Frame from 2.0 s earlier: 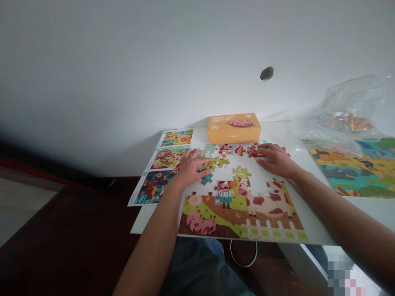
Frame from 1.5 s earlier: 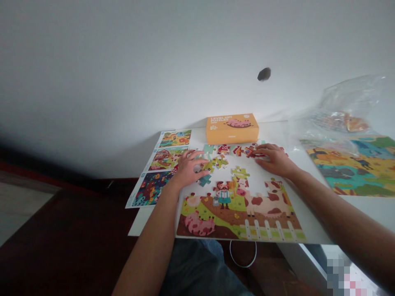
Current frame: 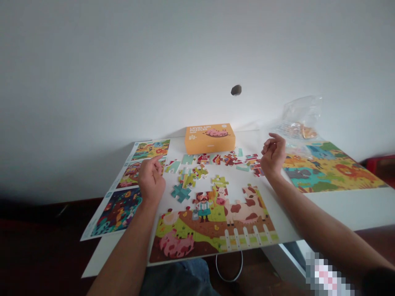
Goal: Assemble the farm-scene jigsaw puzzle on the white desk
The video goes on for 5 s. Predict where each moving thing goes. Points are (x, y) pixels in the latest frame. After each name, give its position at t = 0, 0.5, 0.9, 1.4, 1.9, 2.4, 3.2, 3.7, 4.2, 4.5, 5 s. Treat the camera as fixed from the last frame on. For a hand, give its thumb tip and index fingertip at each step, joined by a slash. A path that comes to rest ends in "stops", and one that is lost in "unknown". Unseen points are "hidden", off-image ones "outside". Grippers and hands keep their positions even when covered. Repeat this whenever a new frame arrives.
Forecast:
red barn puzzle piece: hidden hidden hidden hidden (151, 183) (151, 183) hidden hidden (158, 175) stops
left hand: (155, 165)/(163, 158) (160, 169)/(168, 160) (163, 173)/(174, 169) (167, 177)/(174, 182) (189, 187)/(189, 175) (186, 183)/(187, 175) (184, 182)/(185, 175) (152, 170)/(154, 166) (167, 173)/(164, 168) (172, 174)/(171, 162) (166, 177)/(160, 172)
right hand: (274, 143)/(269, 136) (260, 156)/(253, 151) (250, 162)/(242, 161) (243, 168)/(239, 174) (228, 166)/(222, 165) (264, 146)/(263, 143) (251, 160)/(258, 160) (242, 156)/(239, 147) (237, 161)/(235, 157) (232, 165)/(229, 157) (234, 162)/(231, 156)

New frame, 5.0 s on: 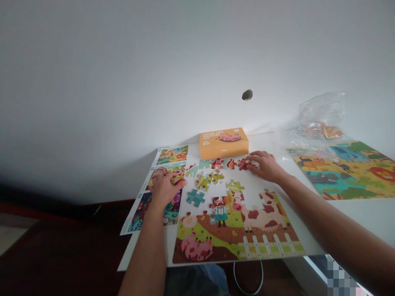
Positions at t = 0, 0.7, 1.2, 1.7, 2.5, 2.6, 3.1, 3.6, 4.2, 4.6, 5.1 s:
red barn puzzle piece: (176, 179) (201, 193) (216, 191) (216, 195) (219, 193) (219, 193) (220, 192) stops
left hand: (184, 181)/(178, 176) (205, 182)/(202, 165) (215, 187)/(212, 167) (218, 187)/(214, 181) (215, 195)/(217, 191) (215, 194)/(217, 191) (216, 193)/(218, 191) (217, 193)/(218, 188) (214, 193)/(214, 185) (214, 192)/(214, 186) (211, 191)/(213, 187)
right hand: (248, 166)/(245, 159) (236, 174)/(231, 169) (226, 190)/(221, 191) (226, 191)/(220, 190) (228, 190)/(228, 194) (228, 190)/(227, 194) (229, 191)/(228, 193) (230, 190)/(225, 192) (235, 189)/(227, 194) (230, 194)/(227, 193) (229, 191)/(224, 192)

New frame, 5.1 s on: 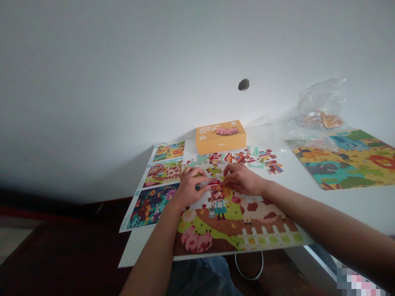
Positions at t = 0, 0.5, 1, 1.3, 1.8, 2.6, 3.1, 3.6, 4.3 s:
lime green puzzle piece: (214, 170) (214, 170) (214, 170) (214, 170) (214, 170) (214, 170) (211, 167) (260, 163) (264, 175)
left hand: (209, 186)/(211, 182) (214, 191)/(217, 183) (205, 178)/(205, 169) (203, 178)/(200, 170) (207, 181)/(210, 171) (206, 175)/(205, 170) (207, 172)/(204, 165) (248, 170)/(247, 159) (254, 184)/(256, 180)
right hand: (227, 185)/(222, 186) (235, 184)/(222, 188) (237, 181)/(227, 186) (241, 168)/(231, 170) (260, 155)/(259, 153) (263, 185)/(266, 174) (256, 182)/(259, 172) (256, 171)/(247, 159) (262, 179)/(263, 172)

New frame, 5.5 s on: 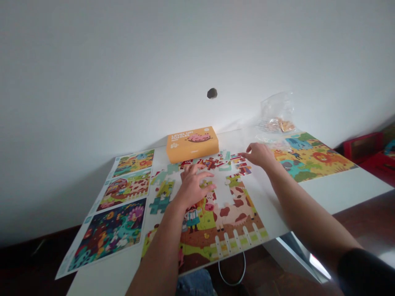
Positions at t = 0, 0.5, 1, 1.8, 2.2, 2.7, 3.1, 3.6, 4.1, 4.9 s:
cow-spotted puzzle piece: (214, 163) (214, 163) (214, 163) (214, 163) (214, 163) (214, 163) (214, 163) (219, 165) (206, 171) (225, 193)
teal puzzle piece: (160, 204) (160, 204) (160, 204) (160, 204) (160, 204) (160, 204) (160, 204) (153, 210) hidden hidden
left hand: (213, 185)/(212, 176) (214, 190)/(211, 173) (210, 198)/(208, 181) (219, 233)/(214, 204) (221, 233)/(214, 203) (223, 221)/(216, 197) (165, 210)/(152, 208) (157, 214)/(145, 211) (203, 171)/(209, 174) (213, 192)/(218, 190)
right hand: (241, 155)/(247, 154) (238, 168)/(247, 165) (236, 162)/(242, 159) (225, 171)/(227, 162) (227, 163)/(220, 157) (223, 165)/(222, 164) (222, 167)/(220, 164) (222, 164)/(220, 162) (213, 169)/(214, 174) (230, 186)/(229, 185)

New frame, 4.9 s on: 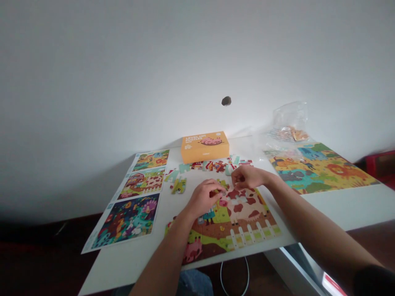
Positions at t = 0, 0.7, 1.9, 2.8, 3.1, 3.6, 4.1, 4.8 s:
left hand: (222, 194)/(226, 191) (219, 196)/(231, 198) (220, 196)/(230, 198) (221, 196)/(231, 197) (222, 197)/(232, 200) (224, 202)/(238, 208) (224, 199)/(235, 208) (219, 197)/(235, 201)
right hand: (238, 189)/(238, 188) (238, 198)/(237, 184) stops

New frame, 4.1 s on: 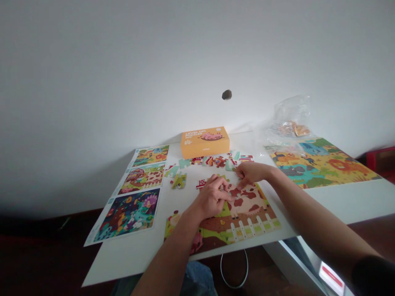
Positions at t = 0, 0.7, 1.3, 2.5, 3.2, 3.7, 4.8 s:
left hand: (225, 194)/(235, 202) (219, 192)/(235, 196) (224, 196)/(240, 202) (211, 185)/(221, 193) (224, 187)/(228, 179) (223, 187)/(228, 186) (228, 193)/(229, 195)
right hand: (239, 192)/(245, 180) (238, 193)/(243, 181) (241, 188)/(246, 179) (235, 200)/(226, 184) (234, 186)/(239, 183) (237, 194)/(249, 189) (243, 189)/(255, 183)

